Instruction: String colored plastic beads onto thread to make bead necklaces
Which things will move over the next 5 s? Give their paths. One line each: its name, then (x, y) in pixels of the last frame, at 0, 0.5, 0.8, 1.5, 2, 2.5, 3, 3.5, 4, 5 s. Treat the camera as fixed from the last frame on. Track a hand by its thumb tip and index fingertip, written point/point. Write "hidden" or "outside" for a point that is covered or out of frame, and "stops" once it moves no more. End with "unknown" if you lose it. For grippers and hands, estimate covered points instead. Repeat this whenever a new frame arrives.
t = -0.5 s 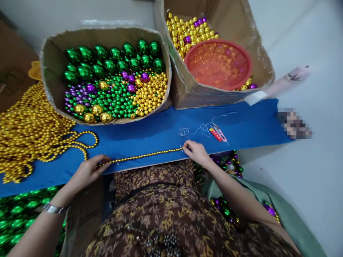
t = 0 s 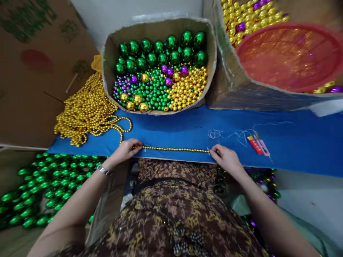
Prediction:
short gold bead strand: (176, 149) (176, 149) (179, 140) (212, 130) (248, 128) stops
long gold bead strand: (87, 113) (87, 113) (84, 112) (104, 112) (117, 113) (90, 105) (81, 100) (83, 98) (85, 104) (87, 110)
pink thread snips: (263, 145) (263, 145) (263, 145) (263, 145) (267, 140) (231, 128) (201, 119) (194, 117) (217, 109) (337, 191)
left hand: (142, 147)/(142, 147) (143, 147)/(143, 147) (145, 139)/(144, 138) unknown
right hand: (212, 150)/(213, 152) (212, 150)/(212, 153) (216, 140)/(216, 142) (217, 123)/(214, 123) (264, 138)/(265, 137) (233, 131)/(228, 125) (198, 120)/(198, 113) (192, 120)/(192, 115) (211, 115)/(213, 111) (251, 175)/(236, 164)

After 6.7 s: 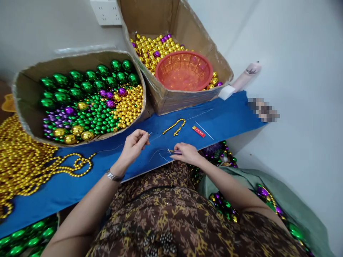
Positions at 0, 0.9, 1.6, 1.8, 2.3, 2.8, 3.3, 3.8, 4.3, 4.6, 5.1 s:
short gold bead strand: (176, 126) (176, 126) (176, 126) (176, 126) (176, 126) (176, 126) (176, 126) (176, 126) (188, 97) (195, 88) (169, 116)
pink thread snips: (176, 152) (191, 142) stops
long beading needle: (205, 131) (202, 125) (205, 138) (184, 149) (174, 152) (176, 153) (174, 153) (167, 156) (231, 23) (201, 51) (200, 1)
left hand: (149, 134)/(148, 138) (136, 130)/(136, 131) (144, 136)/(146, 139) (145, 137)/(147, 142) (147, 139)/(149, 143) (149, 139)/(149, 143) (149, 139)/(150, 143) (148, 134)/(146, 139) (150, 121)/(150, 125) (153, 124)/(153, 128) (148, 125)/(148, 130)
right hand: (173, 155)/(176, 151) (203, 133)/(203, 132) (179, 135)/(181, 134) (163, 142)/(163, 141) (158, 145)/(157, 144) (157, 144)/(157, 143) (157, 145)/(156, 144) (153, 145)/(152, 146) (207, 32)/(207, 38) (192, 28)/(196, 29) (175, 44)/(179, 48)

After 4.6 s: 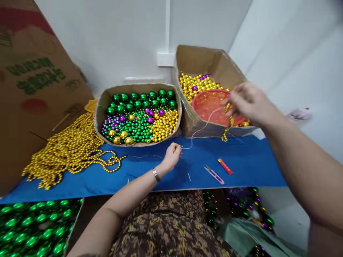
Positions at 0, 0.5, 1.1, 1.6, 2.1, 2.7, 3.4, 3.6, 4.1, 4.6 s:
short gold bead strand: (229, 125) (198, 143) (201, 147) stops
long beading needle: (241, 100) (247, 72) (271, 55) (221, 108) (173, 143) (163, 147) stops
small green bead: hidden hidden hidden hidden hidden (145, 132) (143, 134) (152, 139) (164, 149) (164, 149)
large gold bead: hidden hidden hidden (121, 135) (121, 135) (121, 135) (121, 135) (121, 135) (125, 126) (138, 130)
left hand: (180, 145)/(179, 148) (176, 145)/(174, 149) (175, 148)/(174, 152) (165, 150)/(164, 154) (143, 137)/(147, 138) (144, 131)/(146, 129) (142, 131)/(147, 132) (146, 135)/(147, 130) (128, 125)/(128, 123) (136, 128)/(138, 126)
right hand: (235, 83)/(239, 84) (219, 92)/(221, 94) (234, 75)/(236, 81) (217, 102)/(215, 102) (177, 146)/(173, 146) (170, 152)/(167, 151) stops

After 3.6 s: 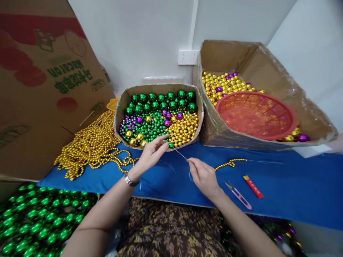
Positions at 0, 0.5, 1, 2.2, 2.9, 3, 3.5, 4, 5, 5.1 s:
small green bead: (171, 146) (183, 158) (183, 159) (182, 160) (182, 160) (181, 160) (181, 160) (182, 155) (182, 157) (183, 158)
large gold bead: (140, 137) (144, 128) (158, 136) (168, 148) (174, 154) (173, 154) (173, 154) (174, 150) (175, 151) (177, 153)
small purple bead: hidden hidden hidden hidden hidden hidden hidden (158, 132) (165, 143) (172, 148)
left hand: (165, 141)/(166, 134) (147, 127)/(147, 125) (156, 132)/(158, 130) (169, 150)/(168, 143) (134, 131)/(135, 128) (133, 130)/(136, 126) (135, 133)/(137, 131) (157, 129)/(159, 129) (169, 145)/(166, 138) (172, 147)/(170, 143)

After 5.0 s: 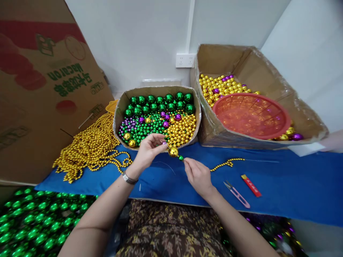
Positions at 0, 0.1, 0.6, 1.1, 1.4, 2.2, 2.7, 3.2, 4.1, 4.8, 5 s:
long beading needle: (178, 156) (180, 157) (178, 155) (178, 154) (178, 151) (177, 152) (177, 153) (177, 157) (178, 160) (189, 157) (189, 155)
large gold bead: (174, 152) (176, 153) hidden hidden hidden hidden hidden hidden hidden (192, 169) (192, 169)
small purple bead: (164, 144) (171, 148) hidden hidden hidden hidden hidden hidden hidden (187, 169) (187, 169)
large green bead: hidden hidden hidden (137, 108) (146, 111) (165, 136) (166, 139) (164, 145) (161, 149) (183, 150) (183, 148)
left hand: (168, 145)/(165, 139) (171, 148)/(169, 144) (175, 149)/(175, 149) (144, 111)/(140, 106) (149, 113)/(149, 106) (168, 145)/(161, 125) (171, 151)/(162, 129) (170, 155)/(161, 133) (170, 159)/(167, 141) (163, 137)/(164, 133) (167, 134)/(170, 134)
right hand: (186, 162)/(182, 160) (186, 163)/(183, 161) (183, 162)/(179, 158) (183, 160)/(178, 158) (183, 157)/(178, 154) (183, 158)/(178, 156) (185, 160)/(180, 158) (185, 163)/(179, 161) (185, 165)/(180, 164) (191, 161)/(187, 160) (191, 159)/(187, 158)

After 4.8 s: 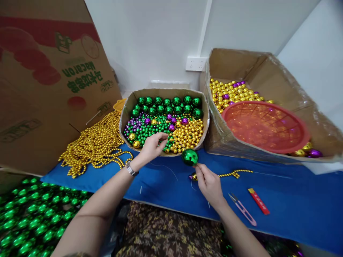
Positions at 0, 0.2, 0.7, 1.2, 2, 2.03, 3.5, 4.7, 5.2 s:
long beading needle: (194, 163) (194, 161) (193, 162) (192, 161) (175, 163) (175, 165) (183, 160) (178, 160) (177, 158)
large green bead: (190, 158) (190, 156) (191, 156) (189, 156) (185, 180) stops
medium purple bead: (171, 128) (171, 128) (171, 128) (171, 128) (171, 128) (171, 128) (173, 125) (161, 141) (163, 144)
left hand: (168, 140)/(170, 136) (172, 137)/(175, 137) (174, 134)/(175, 132) (176, 145)/(176, 139) (171, 165)/(173, 164) (171, 164)/(174, 164) (176, 129)/(175, 126) (165, 147)/(163, 136) (167, 151)/(167, 141)
right hand: (197, 168)/(192, 167) (197, 167)/(192, 165) (197, 167)/(192, 167) (197, 167)/(192, 164) (181, 174)/(177, 165) (180, 174)/(176, 165) (188, 168)/(183, 167) (185, 171)/(180, 169) (185, 170)/(180, 168)

